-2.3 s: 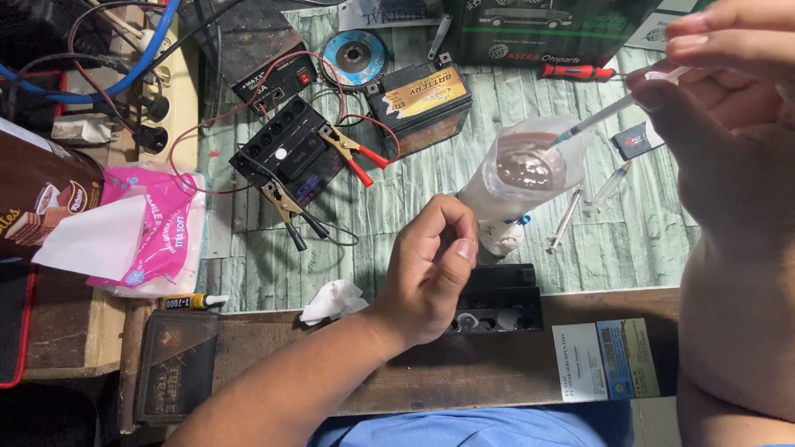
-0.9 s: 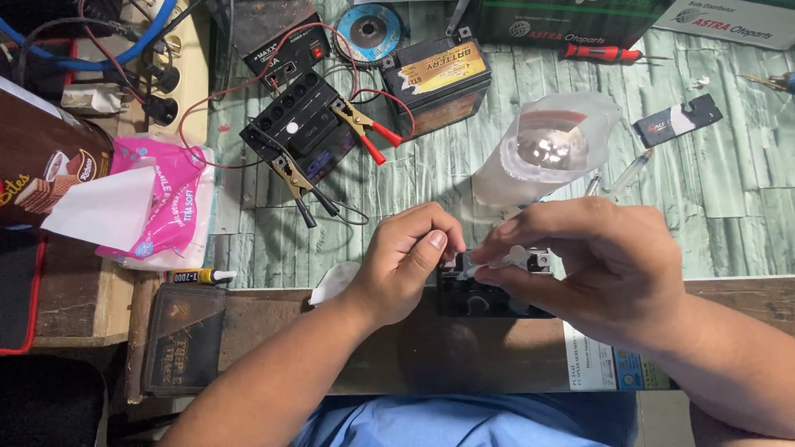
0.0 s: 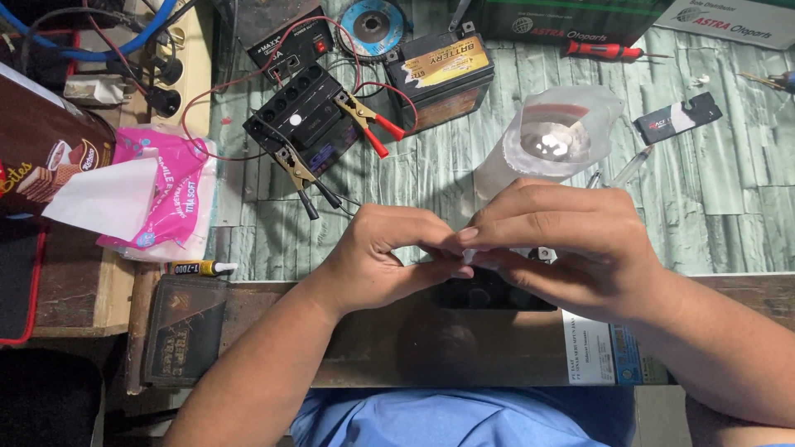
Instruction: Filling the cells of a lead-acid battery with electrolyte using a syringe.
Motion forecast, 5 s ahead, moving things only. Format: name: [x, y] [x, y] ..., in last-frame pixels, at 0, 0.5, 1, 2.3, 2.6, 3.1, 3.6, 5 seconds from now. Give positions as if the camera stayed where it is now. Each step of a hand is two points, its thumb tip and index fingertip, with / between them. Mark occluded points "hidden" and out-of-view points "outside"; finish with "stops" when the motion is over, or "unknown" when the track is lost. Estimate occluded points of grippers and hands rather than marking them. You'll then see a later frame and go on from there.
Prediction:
thin clear syringe with white plunger: [468, 257] [465, 257] [473, 253] [493, 247] [494, 248] [493, 247] [494, 248] [477, 237]
right hand: [480, 264]/[467, 239] [479, 259]/[475, 249] [494, 253]/[493, 241] [523, 237]/[537, 218] [520, 239]/[540, 214] [525, 235]/[542, 213] [521, 231]/[544, 212] [473, 273]/[510, 174]

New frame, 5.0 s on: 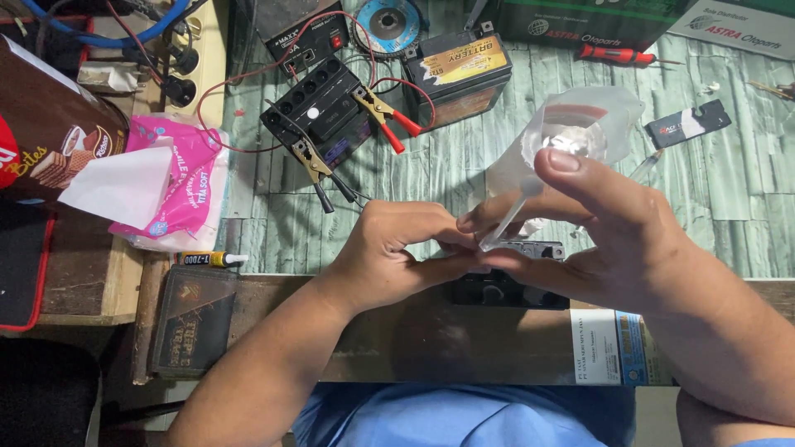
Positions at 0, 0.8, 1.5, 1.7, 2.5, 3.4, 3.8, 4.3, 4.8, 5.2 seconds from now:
thin clear syringe with white plunger: [499, 232] [503, 228] [696, 86] [696, 67] [671, 79] [675, 75] [674, 76] [695, 76] [506, 245] [476, 255]
left hand: [482, 266]/[473, 247] [480, 273]/[448, 233] [454, 207]/[450, 208] [456, 211]/[453, 217] [467, 229]/[464, 236] [465, 226]/[461, 231] [465, 221]/[459, 230] [466, 222]/[457, 230] [451, 209]/[459, 226] [454, 218]/[461, 234]
right hand: [494, 269]/[546, 168] [496, 260]/[570, 173] [779, 77]/[741, 54] [733, 42]/[708, 37] [709, 49]/[700, 47] [714, 39]/[691, 39] [710, 38]/[698, 30] [760, 38]/[729, 32] [514, 253]/[539, 217] [493, 265]/[493, 243]

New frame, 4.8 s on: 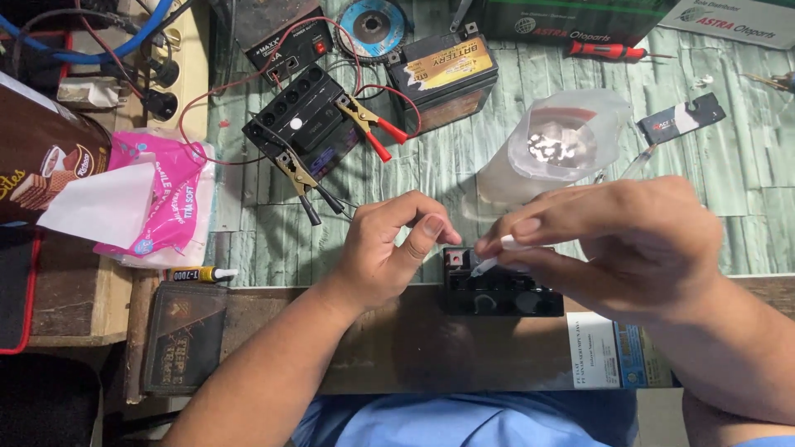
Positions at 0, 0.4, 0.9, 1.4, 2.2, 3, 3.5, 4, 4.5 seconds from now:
thin clear syringe with white plunger: [493, 258] [463, 270] [466, 275] [467, 272] [477, 273] [491, 271] [498, 273] [506, 273] [495, 273]
left hand: [437, 221]/[447, 236] [440, 230]/[450, 244] [472, 279]/[464, 269] [471, 287]/[454, 276] [473, 292]/[463, 278] [473, 292]/[469, 278] stops
right hand: [502, 266]/[525, 230] [480, 278]/[480, 257] [473, 282]/[465, 260] [491, 289]/[475, 273] [504, 289]/[503, 270] [527, 293]/[535, 266] [533, 287]/[539, 269] [550, 287]/[558, 278] [517, 298]/[523, 232]

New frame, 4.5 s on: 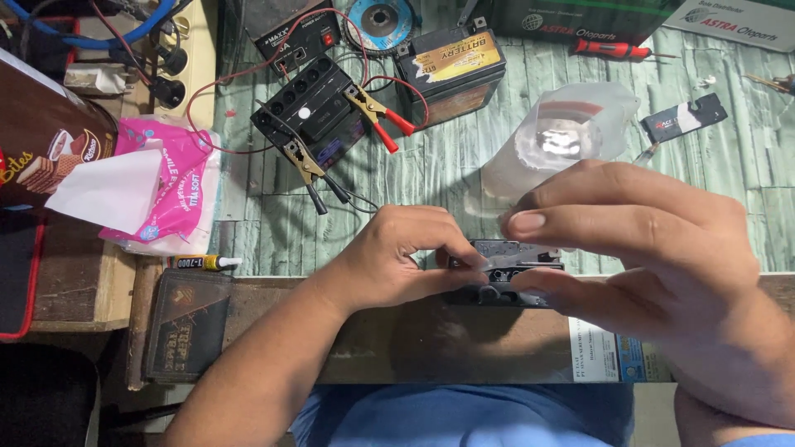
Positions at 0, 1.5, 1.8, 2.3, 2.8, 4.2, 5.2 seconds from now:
thin clear syringe with white plunger: [501, 261] [714, 81] [696, 70] [692, 69] [691, 70] [591, 213] [471, 265]
left hand: [481, 281]/[477, 269] [451, 230]/[465, 202] [455, 225]/[464, 202] [456, 224]/[467, 208] [457, 224]/[467, 211] [456, 221]/[467, 213] [477, 275]/[470, 256]
right hand: [523, 284]/[531, 218] outside/[782, 50] [762, 33]/[726, 27] [756, 28]/[723, 28] [740, 32]/[720, 32] [630, 204]/[659, 166] [483, 273]/[473, 255]

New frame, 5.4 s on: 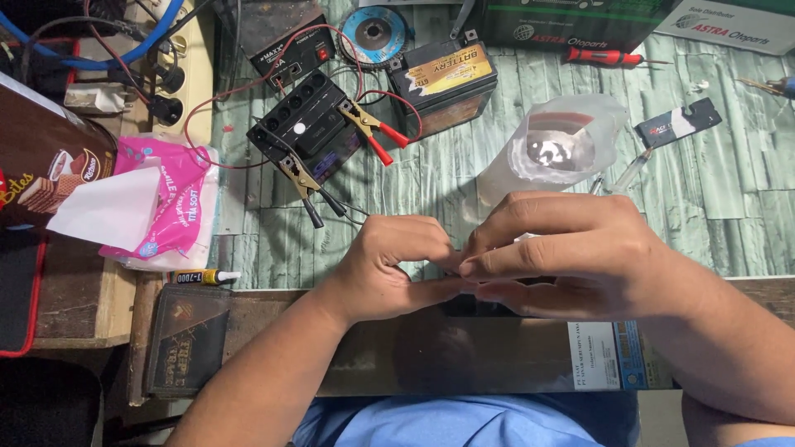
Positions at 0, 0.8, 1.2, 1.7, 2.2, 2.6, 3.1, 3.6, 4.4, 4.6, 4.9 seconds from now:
thin clear syringe with white plunger: [471, 282] [472, 283] [479, 286] [490, 288] [498, 288] [502, 286] [498, 272] [479, 264] [483, 261] [479, 259] [475, 259]
left hand: [472, 286]/[462, 277] [472, 296]/[469, 279] [473, 296]/[468, 285] [477, 296]/[477, 284] [475, 298]/[476, 282] [475, 298]/[478, 282] [476, 297]/[477, 279] [463, 281]/[469, 274] stops
right hand: [483, 290]/[464, 272] [490, 303]/[490, 276] [505, 308]/[513, 279] [527, 314]/[537, 282] [543, 325]/[571, 296] [548, 319]/[580, 296] [529, 280]/[530, 256] [498, 283]/[511, 231] [498, 271]/[518, 215] [496, 266]/[515, 216] [491, 261]/[499, 229]

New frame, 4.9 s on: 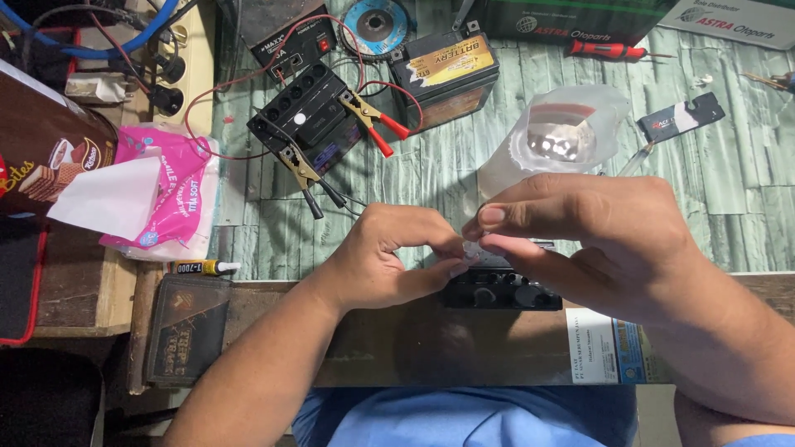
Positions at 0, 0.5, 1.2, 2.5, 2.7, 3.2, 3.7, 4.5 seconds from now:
thin clear syringe with white plunger: [473, 248] [474, 251] [465, 260] [468, 261] [472, 260] [482, 259] [490, 259] [500, 259]
right hand: [490, 250]/[498, 217] [492, 254]/[494, 242] [489, 268]/[479, 249] [494, 277]/[482, 256] [501, 275]/[489, 254] [527, 265]/[502, 246] [529, 279]/[515, 252] [543, 288]/[533, 261]

